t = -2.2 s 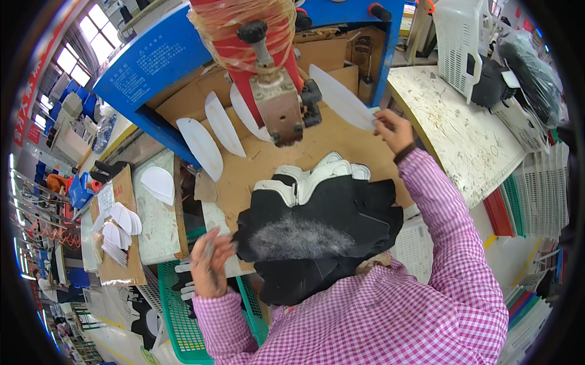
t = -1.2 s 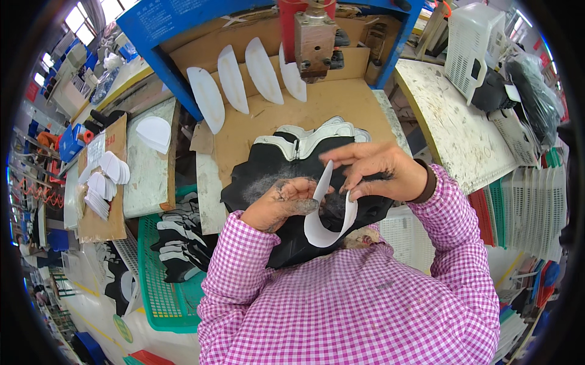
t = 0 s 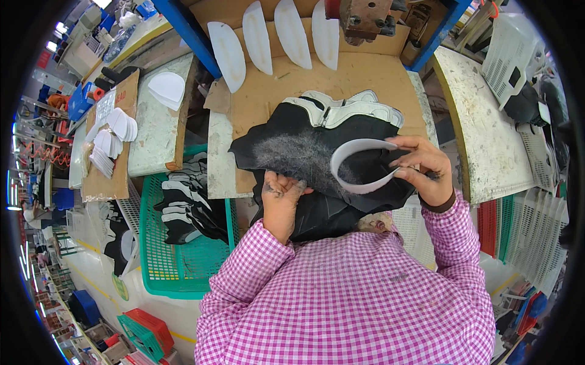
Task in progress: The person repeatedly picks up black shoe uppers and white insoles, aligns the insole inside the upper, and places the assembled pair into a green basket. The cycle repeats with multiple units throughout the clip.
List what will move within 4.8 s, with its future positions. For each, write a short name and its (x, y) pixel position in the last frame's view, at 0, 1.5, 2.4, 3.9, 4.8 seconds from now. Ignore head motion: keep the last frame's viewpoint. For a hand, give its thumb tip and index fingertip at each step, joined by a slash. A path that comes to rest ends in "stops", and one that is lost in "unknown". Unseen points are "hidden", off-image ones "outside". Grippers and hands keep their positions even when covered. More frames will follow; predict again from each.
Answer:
white half-moon insole piece: (352, 153) (303, 157) (316, 173) (316, 168) (233, 165)
black shoe upper with white collar: (311, 148) (298, 134) (309, 134) (310, 141) (223, 137)
left hand: (301, 181)/(285, 179) (309, 165)/(306, 155) (302, 159)/(301, 141) (292, 157)/(284, 150) (222, 182)/(211, 169)
right hand: (398, 174)/(398, 168) (338, 184)/(307, 164) (340, 193)/(345, 190) (388, 178)/(394, 153) (253, 156)/(255, 138)

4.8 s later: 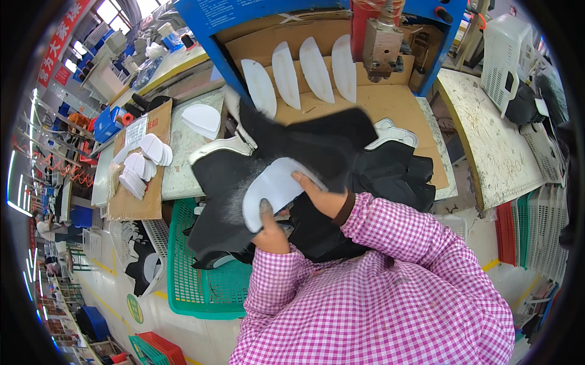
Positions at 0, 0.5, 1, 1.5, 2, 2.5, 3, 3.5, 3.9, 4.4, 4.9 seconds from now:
black shoe upper with white collar: (270, 160) (241, 188) (227, 225) (177, 285) (222, 262) (215, 254) stops
black shoe upper with white collar: (388, 169) (388, 169) (388, 169) (388, 169) (388, 169) (356, 171) (348, 159) (333, 119) (330, 118) (377, 117) (360, 121)
left hand: (264, 201)/(252, 191) (278, 206)/(270, 192) (165, 272)/(181, 243) (190, 284)/(181, 288) (232, 271)/(228, 267) (286, 229)/(287, 214) (327, 190)/(319, 170) (285, 139)/(284, 129) (248, 142)/(262, 130) (301, 112)/(309, 110) (286, 128)/(290, 120)
right hand: (293, 178)/(293, 163) (278, 189)/(253, 160) (259, 195)/(225, 195) (285, 220)/(257, 203) (358, 162)/(361, 135) (385, 163)/(384, 134) (393, 147)/(396, 111) (405, 120)/(399, 110) (413, 117)/(409, 111) (449, 137)/(447, 131) (437, 135)/(435, 126)

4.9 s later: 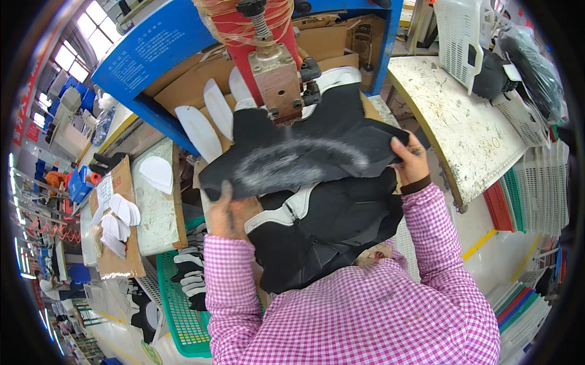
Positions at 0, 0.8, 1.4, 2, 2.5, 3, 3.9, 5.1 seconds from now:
white half-moon insole piece: (275, 109) (275, 109) (275, 109) (275, 109) (275, 109) (275, 109) (340, 97) (291, 255)
black shoe upper with white collar: (302, 151) (251, 142) (258, 151) (316, 145) (291, 216) (284, 217) stops
left hand: (225, 179)/(230, 167) (193, 178)/(201, 169) (191, 194)/(199, 183) (231, 170)/(235, 158) (227, 238)/(238, 233) (196, 250)/(204, 243) (233, 215)/(238, 202) (288, 219)/(302, 195)
right hand: (394, 141)/(392, 131) (361, 107)/(359, 102) (367, 120)/(365, 113) (414, 136)/(409, 129) (354, 140)/(351, 137) (303, 119)/(306, 113) (359, 105)/(359, 101) (343, 222)/(336, 216)

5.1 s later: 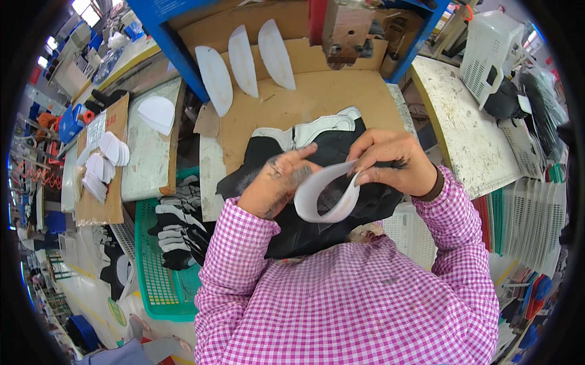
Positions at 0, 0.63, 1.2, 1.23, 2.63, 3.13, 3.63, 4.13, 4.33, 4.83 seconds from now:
white half-moon insole piece: (320, 196) (336, 172) (300, 179) (296, 180) (280, 182) (276, 174) (247, 174) (268, 176) (282, 181) (292, 180)
black shoe upper with white collar: (297, 160) (297, 160) (278, 171) (275, 172) (270, 164) (273, 157) (240, 147) (259, 140) (259, 155) (278, 155)
left hand: (306, 168)/(316, 153) (276, 210)/(275, 204) (290, 203)/(277, 193) (289, 203)/(276, 194) (285, 203)/(280, 182) (291, 184)/(286, 172) (237, 174)/(238, 166) (252, 182)/(253, 170) (270, 188)/(275, 178) (278, 189)/(280, 176)
right hand: (362, 182)/(356, 174) (366, 170)/(366, 167) (344, 176)/(338, 173) (340, 178)/(333, 174) (321, 190)/(312, 188) (314, 194)/(312, 190) (336, 186)/(315, 161) (345, 163)/(323, 162) (349, 151)/(332, 156) (323, 202)/(305, 176)

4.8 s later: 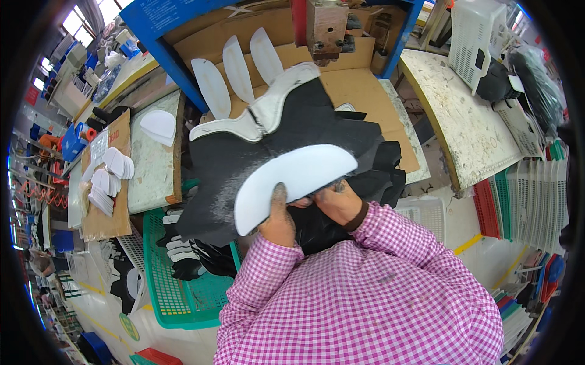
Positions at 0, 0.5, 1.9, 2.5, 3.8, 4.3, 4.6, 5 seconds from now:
white half-moon insole piece: (292, 176) (312, 180) hidden hidden hidden hidden hidden hidden
black shoe upper with white collar: (274, 148) (303, 152) (169, 254) (199, 270) (187, 270) stops
black shoe upper with white collar: hidden hidden (278, 198) (278, 198) (285, 150) (281, 99) (258, 90) (341, 117)
left hand: (280, 187)/(281, 175) (284, 200)/(285, 187) (157, 287)/(153, 273) (221, 271)/(217, 270) (239, 195)/(247, 183) (227, 143)/(228, 132) (211, 136)/(203, 126) (282, 138)/(287, 128)
right hand: (324, 195)/(305, 172) (323, 183)/(323, 170) (208, 235)/(188, 238) (305, 156)/(291, 138) (361, 123)/(358, 94) (358, 95)/(351, 94) (343, 77)/(340, 78) (427, 129)/(422, 118)

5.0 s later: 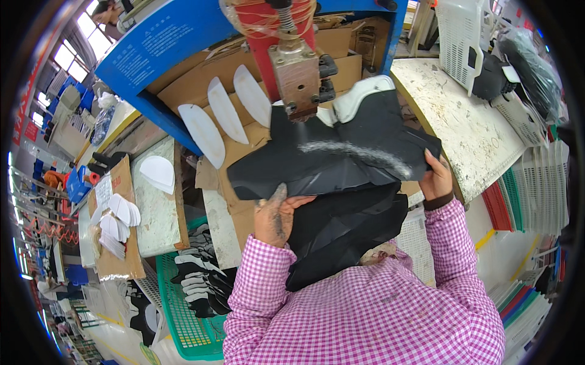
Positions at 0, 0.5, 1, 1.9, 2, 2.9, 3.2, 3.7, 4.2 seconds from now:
white half-moon insole piece: (251, 95) (251, 95) (251, 95) (251, 95) (251, 95) (251, 95) (255, 100) (263, 107) (270, 218)
black shoe upper with white collar: (334, 155) (300, 134) (323, 152) (352, 134) (330, 137) (301, 214) stops
left hand: (276, 186)/(280, 174) (240, 163)/(244, 160) (269, 191)/(259, 182) (284, 156)/(279, 163) (264, 164)/(262, 167) (246, 253)/(251, 253) (230, 267)/(236, 261) (219, 245)/(223, 232) (244, 187)/(252, 178)
right hand: (425, 150)/(419, 138) (393, 125)/(389, 117) (404, 147)/(401, 139) (428, 139)/(426, 131) (413, 140)/(411, 132) (335, 126)/(330, 123) (283, 127)/(285, 119) (311, 111)/(312, 106) (352, 217)/(346, 211)

